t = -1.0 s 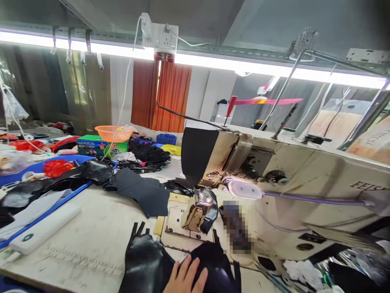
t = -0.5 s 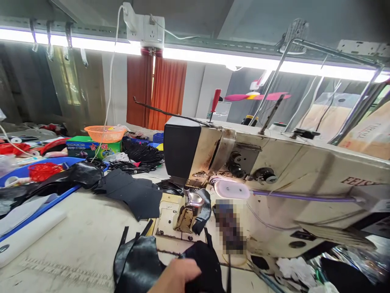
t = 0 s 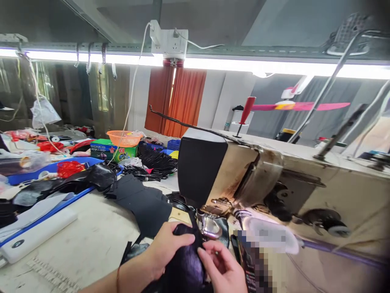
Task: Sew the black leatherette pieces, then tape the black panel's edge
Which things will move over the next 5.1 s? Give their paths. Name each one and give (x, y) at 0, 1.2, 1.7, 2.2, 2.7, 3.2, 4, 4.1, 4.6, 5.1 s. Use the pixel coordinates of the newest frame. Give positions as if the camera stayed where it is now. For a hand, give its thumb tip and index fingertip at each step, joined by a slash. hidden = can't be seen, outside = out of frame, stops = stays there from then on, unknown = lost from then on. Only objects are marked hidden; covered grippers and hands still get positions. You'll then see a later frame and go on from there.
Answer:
black leatherette piece with straps: (182, 265) (178, 248) (179, 246) (184, 247) (176, 249) (180, 247) (187, 252) (186, 252) (185, 250) (188, 249)
left hand: (196, 242)/(195, 234) (198, 229)/(200, 222) (196, 230)/(198, 224) (190, 225)/(192, 232) (191, 240)/(196, 226) (191, 242)/(198, 226) (198, 233)/(198, 221) (198, 233)/(198, 221) (197, 235)/(198, 220) (199, 230)/(198, 218)

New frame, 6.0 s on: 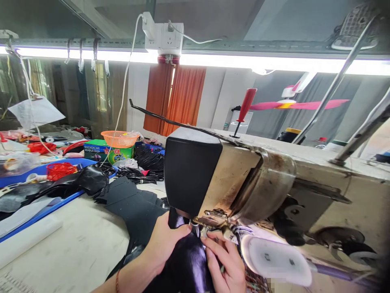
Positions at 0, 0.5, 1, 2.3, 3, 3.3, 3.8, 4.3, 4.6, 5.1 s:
black leatherette piece with straps: (185, 262) (180, 255) (185, 253) (167, 290) outside outside outside outside outside (155, 292)
left hand: (194, 226)/(190, 217) (197, 222)/(195, 211) (188, 244)/(193, 235) (192, 250)/(198, 256) (194, 245)/(196, 253) (196, 245)/(195, 255) (194, 246)/(193, 254) (190, 240)/(186, 250) (190, 242)/(186, 251) (191, 243)/(196, 247)
right hand: (209, 252)/(202, 241) (209, 252)/(201, 241) (210, 251)/(201, 240) (199, 262)/(190, 256) (201, 260)/(192, 256) (201, 258)/(192, 256) (207, 261)/(196, 250) (200, 251)/(192, 255) (203, 250)/(194, 255) (201, 249)/(195, 250)

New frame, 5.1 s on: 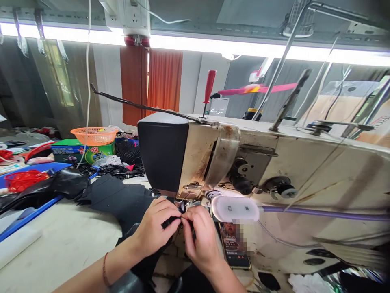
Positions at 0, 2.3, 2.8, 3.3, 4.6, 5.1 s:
black leatherette piece with straps: (149, 262) (162, 238) (160, 241) (158, 244) (116, 276) (127, 271)
left hand: (178, 217)/(182, 219) (179, 210)/(183, 210) (178, 211)/(182, 211) (179, 210)/(182, 211) (91, 213)/(52, 210) (190, 270)/(198, 250)

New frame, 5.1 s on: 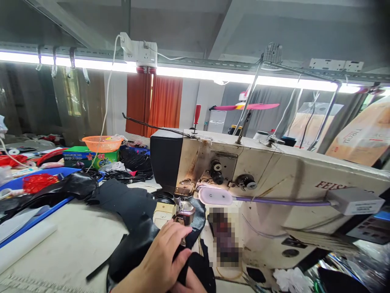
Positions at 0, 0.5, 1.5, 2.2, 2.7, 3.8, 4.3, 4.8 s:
black leatherette piece with straps: (135, 251) (170, 268) (169, 275) (174, 271) (171, 270) (171, 272) (170, 276) (173, 274)
left hand: (185, 248)/(191, 234) (183, 250)/(184, 243) (175, 251)/(181, 254) (180, 242)/(184, 249) (177, 234)/(183, 233) (173, 231)/(178, 236) (172, 236)/(174, 239) (171, 233)/(176, 236)
right hand: (165, 278)/(164, 257) (187, 236)/(183, 238) (181, 231)/(182, 247) (184, 230)/(184, 247) (184, 235)/(180, 239) (182, 236)/(177, 238) (182, 237)/(178, 242) (179, 234)/(176, 240)

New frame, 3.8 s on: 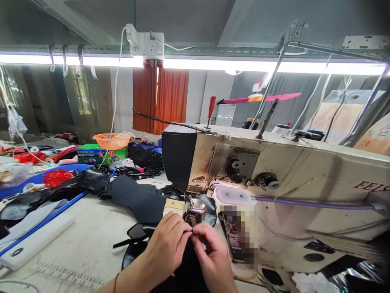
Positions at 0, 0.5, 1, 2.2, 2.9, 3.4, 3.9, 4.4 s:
black leatherette piece with straps: (186, 270) (185, 274) (187, 272) (181, 276) (172, 257) (178, 243) (183, 228) (187, 224)
left hand: (186, 229)/(191, 234) (185, 233)/(187, 237) (184, 231)/(189, 234) (180, 228)/(187, 233) (186, 218)/(189, 222) (189, 209)/(189, 217) (189, 203)/(194, 206) (190, 199)/(195, 200)
right hand: (195, 234)/(190, 236) (195, 235)/(191, 241) (192, 232)/(189, 238) (191, 233)/(184, 236) (189, 216)/(189, 226) (196, 216)/(190, 211) (198, 220)/(190, 212) (199, 219)/(192, 209)

